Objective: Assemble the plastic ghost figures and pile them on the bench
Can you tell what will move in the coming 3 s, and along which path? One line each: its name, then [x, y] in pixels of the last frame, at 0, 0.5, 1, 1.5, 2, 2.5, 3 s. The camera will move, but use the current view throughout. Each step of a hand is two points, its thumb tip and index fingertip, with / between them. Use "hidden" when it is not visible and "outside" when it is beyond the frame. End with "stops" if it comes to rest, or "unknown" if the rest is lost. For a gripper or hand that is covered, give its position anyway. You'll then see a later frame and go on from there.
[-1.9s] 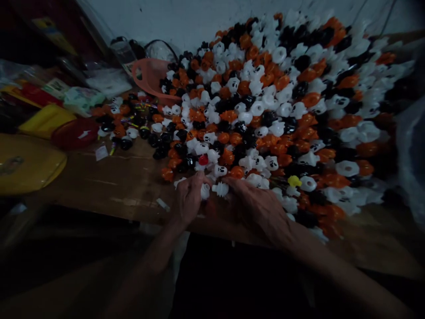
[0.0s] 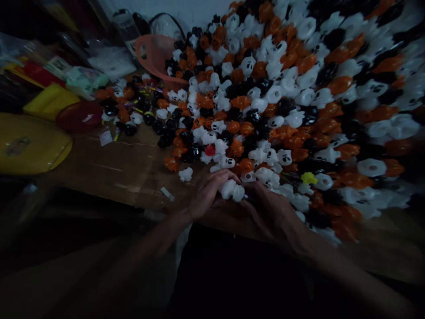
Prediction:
white ghost shell: [228, 189] [219, 186] [182, 166] hidden hidden hidden hidden
purple stick with white collar: [238, 193] [231, 193] [194, 169] hidden hidden hidden hidden
white ghost shell: [186, 175] [186, 175] [186, 175] [186, 175] [186, 175] [198, 174] [197, 180]
purple stick with red-orange collar: [218, 200] [218, 200] [218, 200] [212, 196] [207, 193] [212, 187] [211, 189]
left hand: [230, 174]/[240, 185] [219, 177]/[223, 181] [174, 152]/[186, 162] [122, 107]/[121, 110] [189, 178]/[182, 171] [193, 165]/[201, 167] [192, 171]/[199, 175]
right hand: [246, 203]/[242, 194] [244, 203]/[242, 207] [226, 197]/[231, 216] [226, 206]/[209, 191] [211, 196]/[215, 196] [221, 197]/[216, 185] [220, 197]/[218, 186]

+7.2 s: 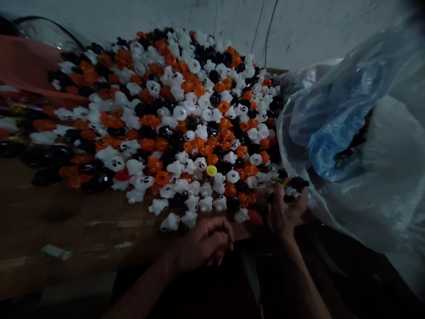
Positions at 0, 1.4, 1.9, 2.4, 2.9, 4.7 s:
orange ghost shell: [221, 250] hidden [197, 199] [186, 188] [193, 193] hidden
purple stick with white collar and yellow tip: hidden [206, 160] [209, 180] [219, 178] [211, 185] hidden
left hand: [231, 239]/[234, 243] [213, 155]/[205, 154] [212, 173]/[207, 176] [188, 170]/[193, 179] [188, 172]/[195, 189] outside/[35, 186]
right hand: [279, 182]/[283, 179] [306, 197]/[312, 182] [212, 191]/[208, 188] [218, 192]/[217, 195] [212, 197]/[214, 201] [184, 224]/[180, 215]

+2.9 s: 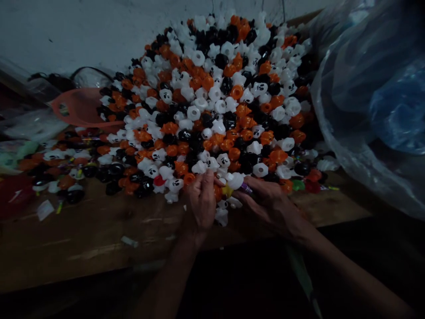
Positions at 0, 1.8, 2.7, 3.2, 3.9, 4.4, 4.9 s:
orange ghost shell: [218, 191] hidden [88, 202] stops
black ghost shell: hidden [96, 206] [192, 216] [190, 223] hidden hidden hidden
white ghost shell: hidden hidden hidden hidden hidden [208, 186] [201, 178]
left hand: [210, 171]/[220, 187] [79, 205]/[106, 195] [184, 203]/[197, 212] [180, 206]/[190, 217] [200, 191]/[197, 179] [216, 184]/[206, 180] [211, 182]/[203, 162]
right hand: [238, 194]/[242, 198] [214, 222]/[209, 212] [223, 230]/[213, 228] [202, 231]/[198, 226] [223, 184]/[224, 186] [317, 146]/[311, 142] [325, 195]/[321, 187]

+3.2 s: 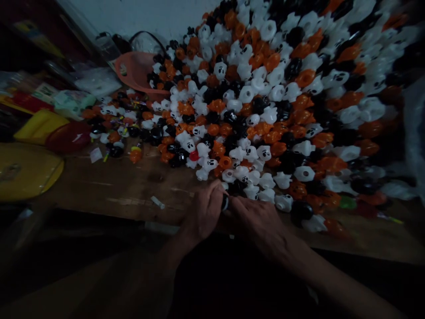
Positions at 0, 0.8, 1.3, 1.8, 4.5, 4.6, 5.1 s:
white ghost shell: hidden hidden [244, 173] [248, 163] hidden hidden hidden
left hand: [217, 184]/[223, 198] [237, 175]/[236, 163] [253, 173]/[241, 167] [259, 169]/[252, 147] unknown
right hand: [232, 214]/[228, 208] [262, 176]/[262, 178] [407, 163]/[396, 156] [382, 223]/[378, 213] [333, 207]/[330, 198] [373, 213]/[367, 202] unknown

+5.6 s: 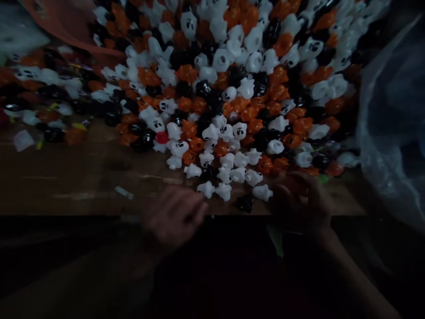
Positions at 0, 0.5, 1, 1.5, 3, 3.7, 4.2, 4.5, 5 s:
orange ghost shell: hidden [295, 200] [288, 193] [297, 174] [260, 183] [269, 199] [268, 191] [258, 193] [264, 213]
black ghost shell: [245, 203] [255, 202] [269, 200] [323, 180] hidden hidden hidden hidden hidden
purple stick with white collar: hidden hidden hidden hidden [298, 181] [298, 203] [298, 195] [283, 196] [279, 213]
left hand: [198, 205]/[198, 197] [255, 208]/[260, 196] [271, 178]/[276, 196] [339, 181]/[323, 156] [282, 183]/[280, 176] [298, 207]/[293, 198] [299, 198]/[292, 188] [285, 200]/[278, 188] [286, 230]/[283, 206]
right hand: [279, 188]/[290, 175] [322, 202]/[302, 189] [332, 194]/[310, 183] [342, 177]/[320, 167] [314, 186]/[307, 177] [301, 214]/[305, 202] [305, 203]/[310, 197] [299, 205]/[288, 195] [290, 224]/[282, 221]

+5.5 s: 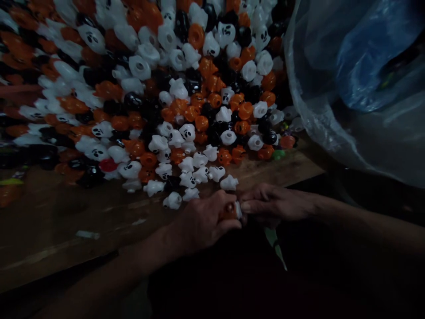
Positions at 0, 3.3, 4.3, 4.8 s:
purple stick with red-orange collar: [287, 141] [287, 141] [270, 94] [197, 157]
right hand: [244, 210]/[250, 226] [285, 142]/[275, 127] [281, 109]/[278, 98] [221, 163]/[214, 152]

